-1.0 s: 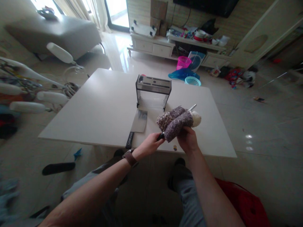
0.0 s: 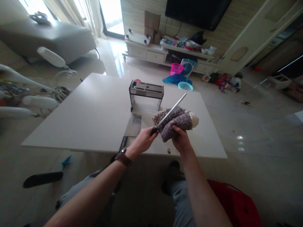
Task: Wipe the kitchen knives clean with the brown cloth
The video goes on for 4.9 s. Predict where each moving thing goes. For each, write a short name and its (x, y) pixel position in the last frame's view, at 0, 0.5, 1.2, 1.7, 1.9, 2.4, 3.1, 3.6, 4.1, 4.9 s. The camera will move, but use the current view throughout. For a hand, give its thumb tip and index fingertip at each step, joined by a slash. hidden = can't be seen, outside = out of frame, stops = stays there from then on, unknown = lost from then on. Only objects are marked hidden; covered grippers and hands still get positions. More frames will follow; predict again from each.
brown fluffy cloth: (176, 121) (170, 124) (173, 123) (184, 125) (187, 125) (171, 125) (172, 125) (170, 125) (170, 125) (178, 124)
black-handled sharpening steel: (168, 114) (174, 123) (176, 121) (174, 129) (170, 129) (171, 124) (172, 124) (171, 124) (171, 124) (166, 129)
left hand: (159, 133)/(156, 137) (159, 142)/(159, 142) (157, 134)/(158, 134) (157, 136)/(155, 137) (154, 135)/(153, 137) (157, 140)/(154, 140) (159, 143)/(156, 142) (161, 142)/(157, 143) (161, 142)/(158, 143) (155, 137)/(150, 140)
right hand: (170, 126)/(173, 122) (162, 131)/(168, 124) (163, 127)/(170, 121) (175, 127)/(183, 121) (179, 124)/(186, 119) (162, 128)/(167, 123) (163, 128)/(169, 123) (163, 128)/(167, 123) (162, 128)/(166, 122) (171, 124)/(177, 119)

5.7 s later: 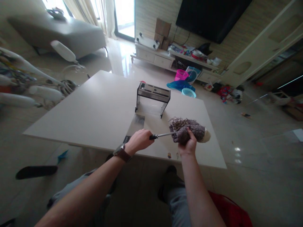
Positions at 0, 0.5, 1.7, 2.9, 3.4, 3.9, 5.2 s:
brown fluffy cloth: (188, 131) (174, 130) stops
left hand: (152, 139)/(149, 142) (159, 142)/(155, 143) (164, 146)/(156, 148) (165, 147)/(156, 148) (165, 147)/(157, 148) stops
right hand: (186, 128)/(187, 126) (168, 131)/(171, 128) stops

